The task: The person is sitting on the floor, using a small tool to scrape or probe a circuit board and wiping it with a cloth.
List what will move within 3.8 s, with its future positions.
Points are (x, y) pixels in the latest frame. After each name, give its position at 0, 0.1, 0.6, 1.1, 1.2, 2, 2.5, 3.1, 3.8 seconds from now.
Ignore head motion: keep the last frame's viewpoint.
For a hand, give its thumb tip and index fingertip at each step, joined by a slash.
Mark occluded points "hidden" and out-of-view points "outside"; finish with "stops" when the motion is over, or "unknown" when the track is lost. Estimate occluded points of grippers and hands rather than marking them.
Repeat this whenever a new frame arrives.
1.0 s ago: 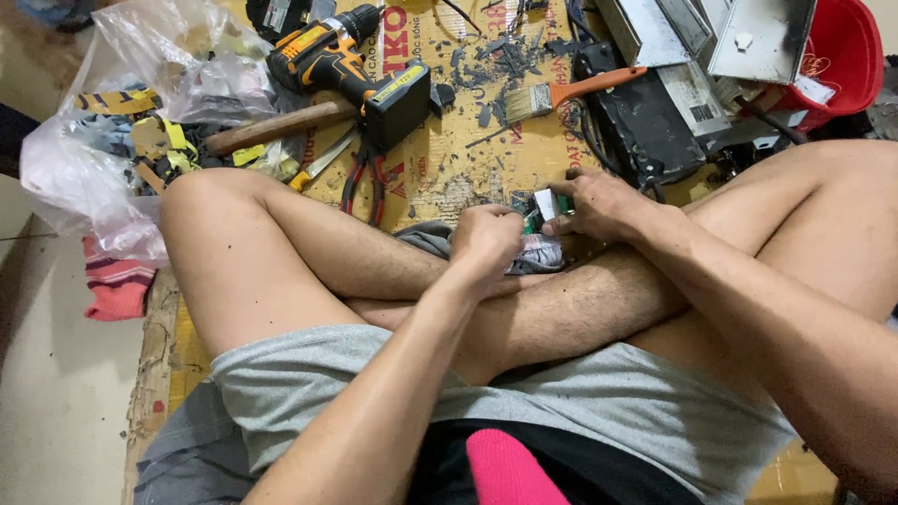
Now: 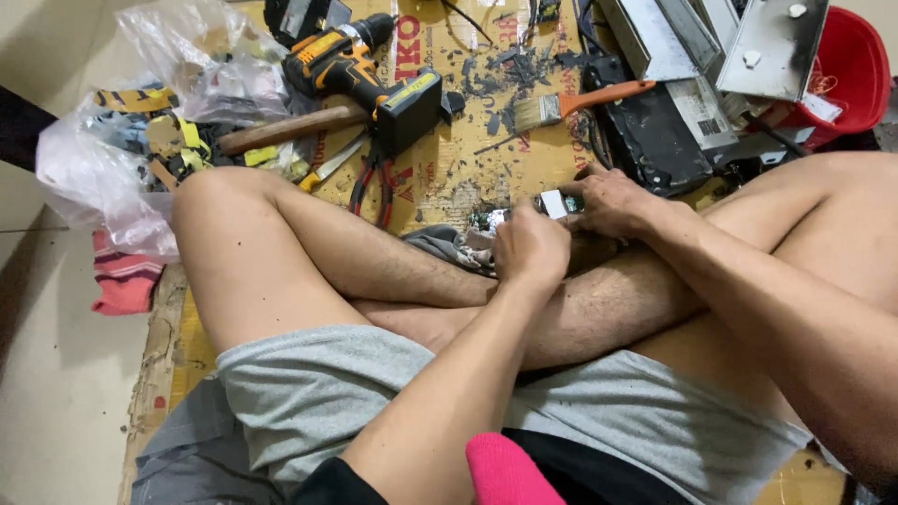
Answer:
small thin metal tool: hidden hidden (509, 230) (530, 230) (531, 230) (532, 240) (533, 246) (535, 234) hidden
left hand: (545, 228)/(540, 219) (540, 220)/(537, 219) (496, 215)/(503, 215) (519, 240)/(524, 232) (526, 248)/(532, 237) (568, 227)/(569, 236) (525, 243)/(532, 242) (533, 248)/(538, 240) (519, 246)/(527, 246)
right hand: (562, 224)/(556, 200) (566, 226)/(555, 200) (547, 242)/(552, 196) (555, 244)/(553, 195) (555, 243)/(554, 195) (555, 216)/(553, 198) (558, 239)/(555, 196) (553, 243)/(556, 194) (543, 238)/(552, 195)

